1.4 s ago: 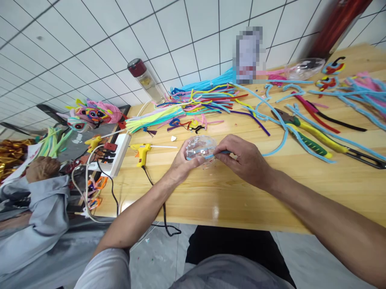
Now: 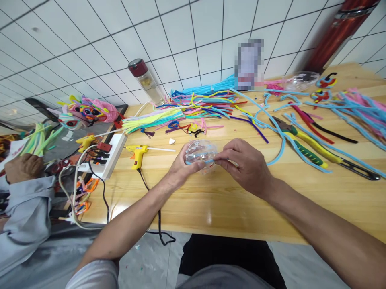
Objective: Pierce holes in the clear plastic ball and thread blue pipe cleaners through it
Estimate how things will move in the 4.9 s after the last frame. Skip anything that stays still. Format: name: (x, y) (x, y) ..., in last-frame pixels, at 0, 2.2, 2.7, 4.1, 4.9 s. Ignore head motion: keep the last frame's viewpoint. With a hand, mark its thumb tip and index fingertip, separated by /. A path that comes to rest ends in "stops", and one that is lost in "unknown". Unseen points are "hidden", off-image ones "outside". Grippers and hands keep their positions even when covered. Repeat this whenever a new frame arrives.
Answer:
light blue pipe cleaner: (282, 149) (275, 171) (277, 167) (282, 152) (284, 152)
right hand: (217, 159)/(214, 159) outside (299, 208)/(306, 200) (223, 157)/(214, 161) (220, 156)/(213, 160)

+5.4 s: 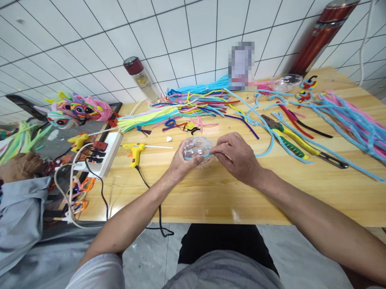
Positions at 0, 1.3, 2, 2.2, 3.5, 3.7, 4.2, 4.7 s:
right hand: (215, 150)/(210, 153) (210, 154)/(212, 154) (211, 153)/(212, 153) (210, 153)/(213, 153) (209, 153)/(214, 153) (209, 153)/(213, 152) (209, 154)/(212, 139) (208, 158)/(213, 142)

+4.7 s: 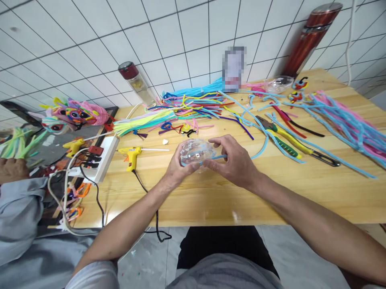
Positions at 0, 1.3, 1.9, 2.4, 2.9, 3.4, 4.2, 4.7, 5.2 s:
light blue pipe cleaner: (265, 144) (269, 145) (266, 145) (264, 143) (265, 143) (263, 143) (257, 142) (248, 142) (244, 140)
left hand: (198, 164)/(192, 142) (196, 169)/(193, 145) (201, 167)/(194, 142) (198, 164)/(193, 144) (197, 161)/(195, 142) (201, 162)/(192, 143) (193, 153)/(190, 139) (199, 156)/(187, 139) (187, 147)/(185, 140)
right hand: (202, 160)/(208, 144) (203, 166)/(209, 146) (201, 163)/(210, 147) (205, 161)/(208, 146) (207, 159)/(210, 144) (206, 158)/(210, 144) (207, 156)/(209, 140) (203, 156)/(207, 142) (208, 154)/(212, 152)

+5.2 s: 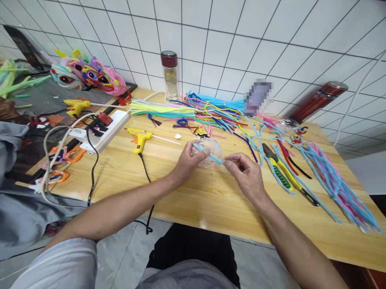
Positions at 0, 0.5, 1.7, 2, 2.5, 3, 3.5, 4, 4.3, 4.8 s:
clear plastic ball: (208, 153) (211, 154) (212, 156) (213, 156) (211, 155) (210, 155) (210, 155) (215, 159) stops
light blue pipe cleaner: (262, 160) (263, 161) (264, 165) (264, 164) (263, 164) (261, 164) (258, 164) (257, 162) (256, 162) (251, 158)
left hand: (209, 149)/(203, 142) (211, 148)/(206, 145) (212, 151)/(208, 144) (215, 156)/(209, 145) (216, 158)/(206, 145) (215, 158)/(206, 145) (214, 156)/(211, 147) (211, 151)/(220, 152) (214, 155)/(219, 149) (208, 151)/(217, 152)
right hand: (225, 161)/(225, 161) (223, 162)/(227, 169) (225, 166)/(217, 162) (222, 167)/(217, 161) (221, 167)/(216, 161) (220, 168)/(216, 160) (222, 166)/(218, 162) (212, 173)/(217, 158) stops

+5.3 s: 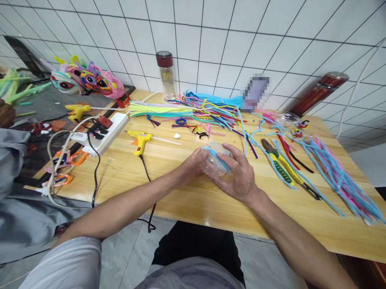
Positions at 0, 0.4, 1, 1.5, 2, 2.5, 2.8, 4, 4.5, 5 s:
clear plastic ball: (215, 159) (210, 160) (205, 144) (214, 120) (223, 109) (217, 104) (216, 106) (217, 107) stops
light blue pipe cleaner: (245, 150) (242, 151) (209, 150) (218, 127) (228, 114) (222, 113) (220, 113) (217, 109) stops
left hand: (207, 150)/(216, 147) (209, 150)/(211, 145) (202, 139)/(199, 130) (213, 106)/(207, 102) (221, 91)/(217, 89) (217, 92)/(214, 86) (215, 93)/(210, 88) (202, 78)/(220, 85) (206, 84)/(216, 90) (204, 88)/(209, 91)
right hand: (210, 174)/(216, 155) (208, 174)/(211, 153) (217, 155)/(219, 158) (229, 133)/(232, 145) (237, 120)/(239, 132) (230, 118)/(233, 129) (228, 119)/(229, 128) (228, 117)/(231, 129) stops

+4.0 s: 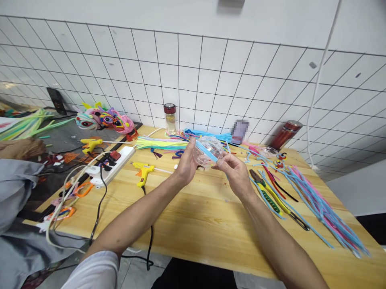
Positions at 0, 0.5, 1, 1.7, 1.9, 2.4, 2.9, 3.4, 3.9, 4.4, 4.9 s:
left hand: (198, 135)/(210, 137) (201, 139)/(208, 138) (199, 139)/(203, 138) (213, 154)/(202, 138) (209, 150)/(201, 137) (209, 147)/(202, 138) (214, 151)/(204, 138) (215, 152)/(204, 136) (210, 148)/(204, 136) (200, 140)/(202, 139) (201, 142)/(203, 137)

